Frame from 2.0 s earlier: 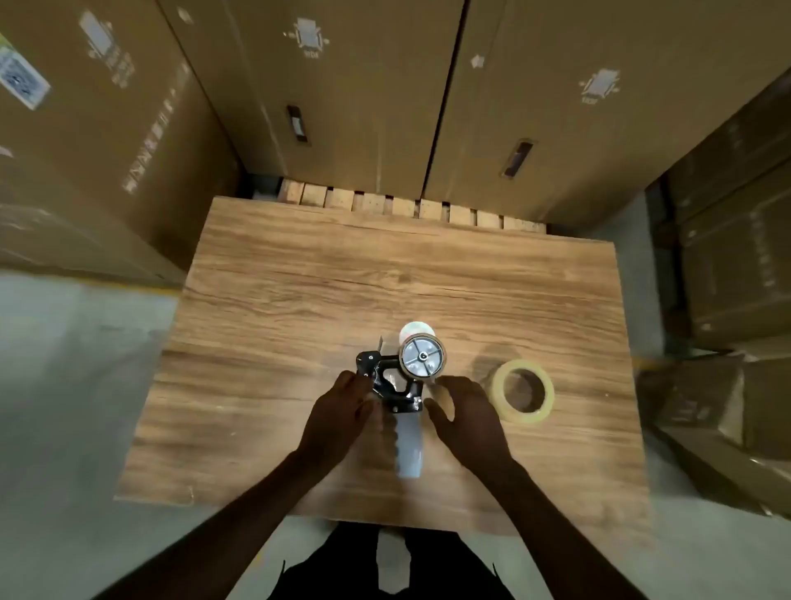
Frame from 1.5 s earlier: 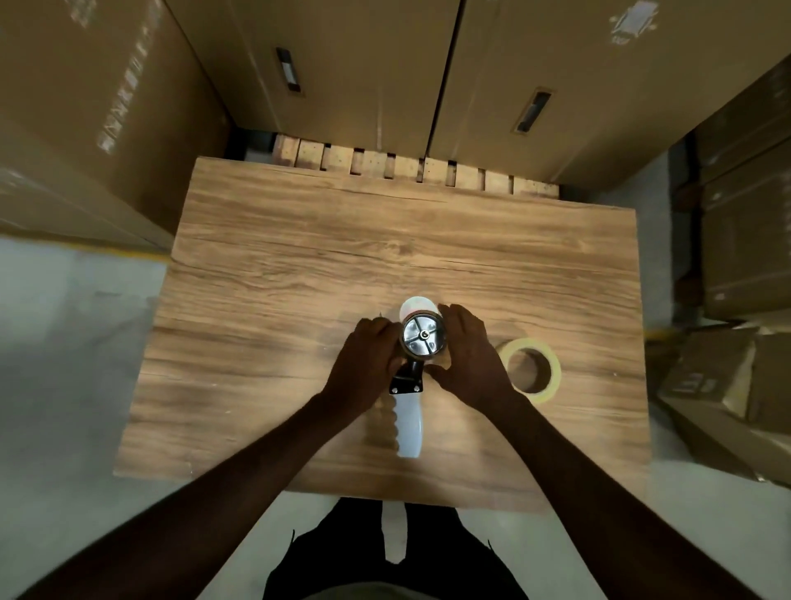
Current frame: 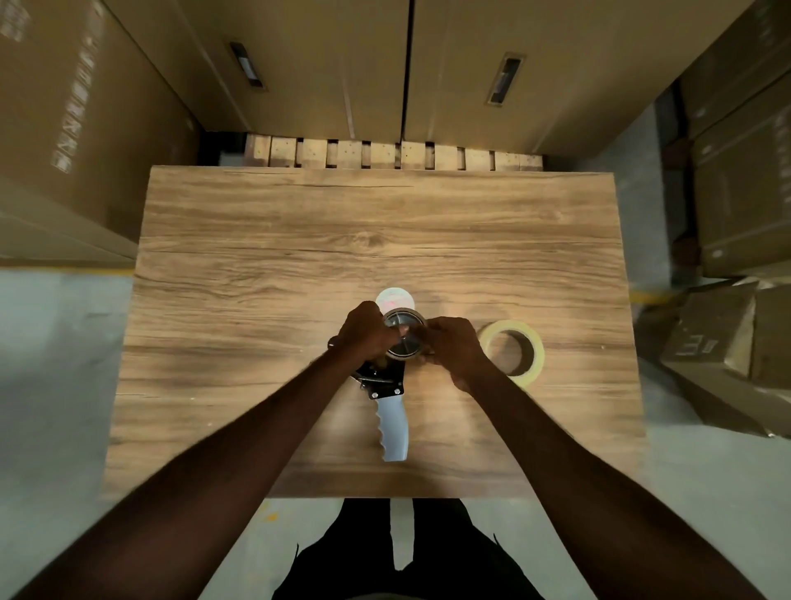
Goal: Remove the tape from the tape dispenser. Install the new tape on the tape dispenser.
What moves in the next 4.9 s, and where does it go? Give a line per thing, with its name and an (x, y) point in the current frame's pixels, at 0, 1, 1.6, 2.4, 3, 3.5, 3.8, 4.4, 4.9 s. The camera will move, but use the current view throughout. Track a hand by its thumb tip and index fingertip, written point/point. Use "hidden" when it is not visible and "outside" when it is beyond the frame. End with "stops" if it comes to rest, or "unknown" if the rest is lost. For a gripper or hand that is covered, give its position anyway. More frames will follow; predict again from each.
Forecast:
empty cardboard tape core: (404, 333) (400, 342) (399, 341) (495, 264) (517, 274) stops
full roll of yellowish clear tape: (510, 353) (510, 353) (510, 353) (510, 353) (510, 353) (503, 351) (477, 347) (390, 340) (396, 340)
left hand: (408, 328)/(381, 324) (403, 343)/(374, 346) (405, 339)/(378, 345) (486, 255)/(457, 279) (490, 267)/(471, 279) (388, 353)/(387, 354) (393, 373)/(387, 380) (385, 367)/(372, 380) (382, 358)/(378, 378)
right hand: (412, 329)/(412, 337) (420, 350)/(417, 343) (421, 345)/(413, 341) (515, 267)/(511, 271) (533, 283)/(542, 282) (483, 396)/(531, 325) (454, 391)/(493, 323) (379, 383)/(404, 303) (415, 325)/(426, 337)

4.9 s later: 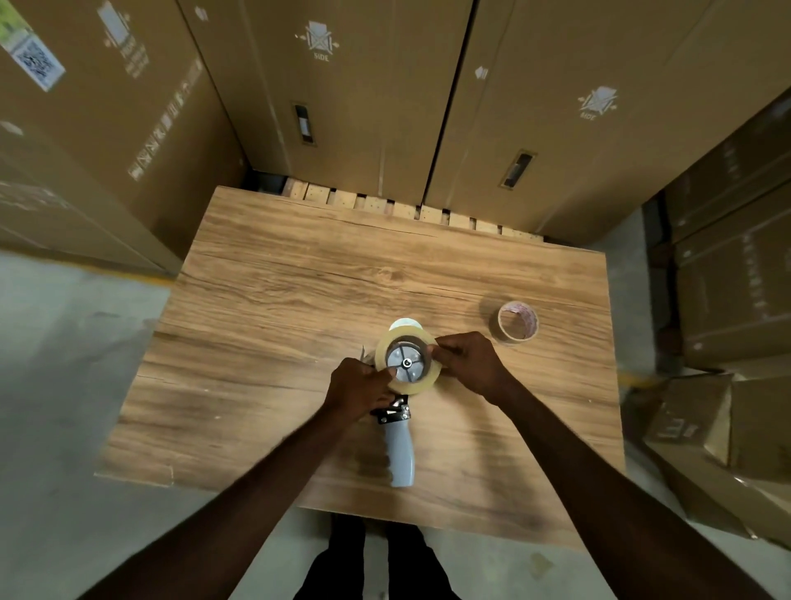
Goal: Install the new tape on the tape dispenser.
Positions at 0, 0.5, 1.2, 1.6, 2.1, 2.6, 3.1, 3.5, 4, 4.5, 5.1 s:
tape dispenser with gray handle: (393, 402) (391, 401) (392, 402) (392, 403) (393, 402) (390, 401) (388, 401) (384, 400) (377, 395) (376, 394) (384, 376)
left hand: (394, 374)/(387, 391) (391, 373)/(384, 390) (392, 373)/(382, 390) (390, 371)/(385, 392) (393, 371)/(381, 392) (381, 379)/(372, 392) (364, 426)/(360, 407) (362, 425)/(357, 436) (364, 419)/(345, 411) (363, 417)/(355, 407) (369, 392)/(365, 367)
right hand: (428, 348)/(435, 362) (427, 348)/(424, 341) (423, 350)/(420, 344) (421, 355)/(420, 351) (423, 357)/(424, 351) (424, 356)/(433, 364) (404, 384)/(426, 350) (400, 385)/(427, 352) (404, 383)/(427, 354) (387, 394)/(416, 345) (418, 394)/(435, 323)

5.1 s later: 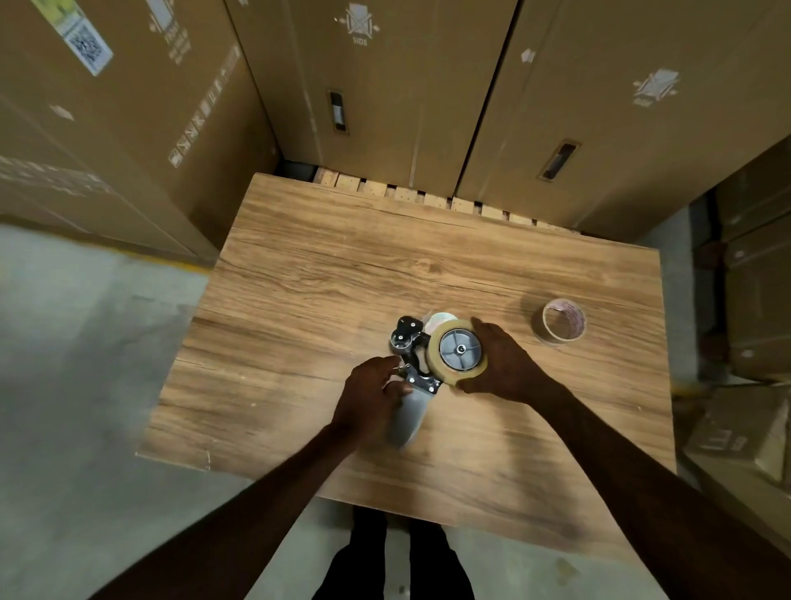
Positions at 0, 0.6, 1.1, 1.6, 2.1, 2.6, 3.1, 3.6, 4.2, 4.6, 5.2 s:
tape dispenser with gray handle: (421, 371) (450, 377) (458, 379) (460, 384) (458, 385) (458, 382) (465, 383) (455, 388) (447, 389) stops
full roll of yellowish clear tape: (457, 351) (487, 356) (491, 355) (488, 355) (488, 355) (488, 353) (486, 349) (480, 355) stops
left hand: (407, 387)/(403, 361) (432, 364)/(429, 380) (438, 370)/(434, 373) (460, 365)/(451, 351) (447, 356)/(445, 337) (439, 369)/(433, 377) (417, 391)/(413, 391) (410, 397)/(406, 398) (402, 401)/(404, 401) (399, 399)/(405, 399) unknown
right hand: (457, 392)/(475, 319) (499, 397)/(494, 319) (477, 415)/(510, 389) (432, 433)/(468, 421) (429, 415)/(439, 418) (436, 421)/(455, 424) (461, 430)/(490, 412) (439, 414)/(498, 364) (441, 417)/(476, 370) (432, 415)/(475, 369) (434, 403)/(475, 372)

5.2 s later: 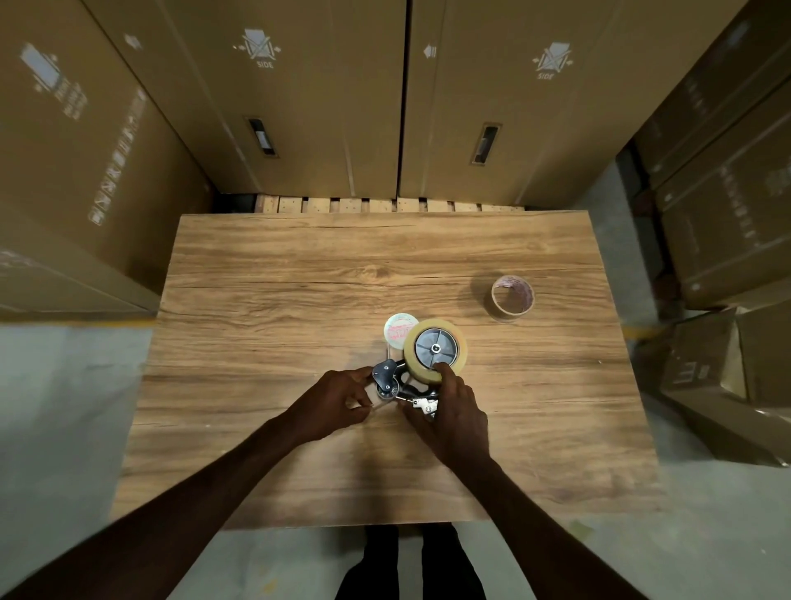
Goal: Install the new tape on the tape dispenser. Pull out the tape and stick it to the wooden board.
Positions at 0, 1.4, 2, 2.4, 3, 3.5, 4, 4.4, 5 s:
tape dispenser with gray handle: (415, 390) (421, 393) (422, 396) (431, 425) (428, 440) (428, 423) (423, 404) stops
full roll of yellowish clear tape: (435, 350) (435, 350) (434, 353) (457, 399) (454, 432) (447, 405) (436, 379) stops
right hand: (403, 405)/(438, 365) (418, 429)/(421, 432) (427, 433)/(433, 438) (441, 455)/(437, 425) (459, 465)/(443, 440) (454, 442)/(446, 419) (446, 426)/(435, 402) (448, 432)/(434, 404) (449, 438)/(439, 415)

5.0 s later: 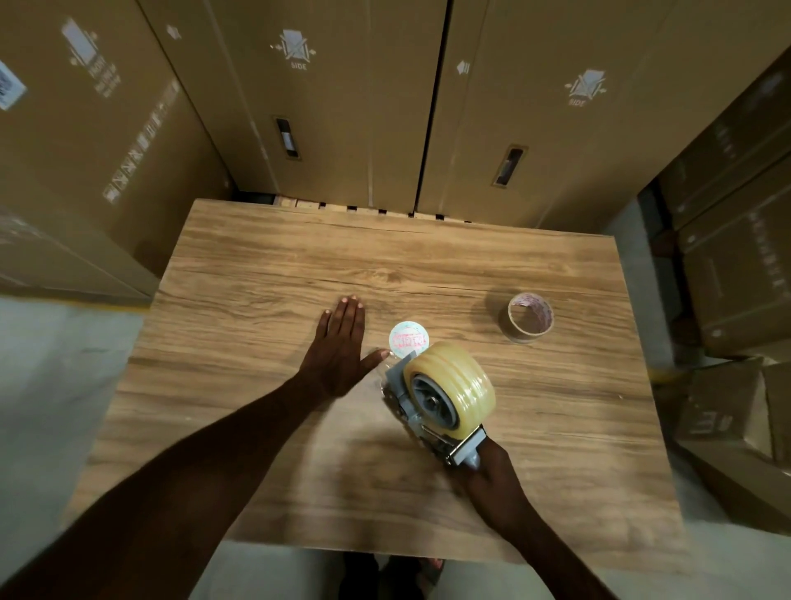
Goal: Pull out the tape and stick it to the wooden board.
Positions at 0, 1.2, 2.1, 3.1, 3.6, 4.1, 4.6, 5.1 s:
tape dispenser with gray handle: (430, 423) (476, 517) (498, 554) (527, 585) (538, 586) outside (586, 580) (480, 404)
full roll of yellowish clear tape: (447, 391) (484, 491) (500, 526) (539, 538) (556, 527) outside (623, 520) (502, 353)
left hand: (383, 352)/(357, 309) (384, 354)/(358, 310) (387, 353)/(358, 310) (375, 349)/(355, 309) (378, 353)/(354, 312) (382, 356)/(355, 314) (384, 355)/(357, 322) (391, 379)/(361, 350)
right hand: (451, 460)/(442, 434) (507, 568)/(505, 562) outside/(529, 592) outside outside outside outside (472, 451)/(484, 463)

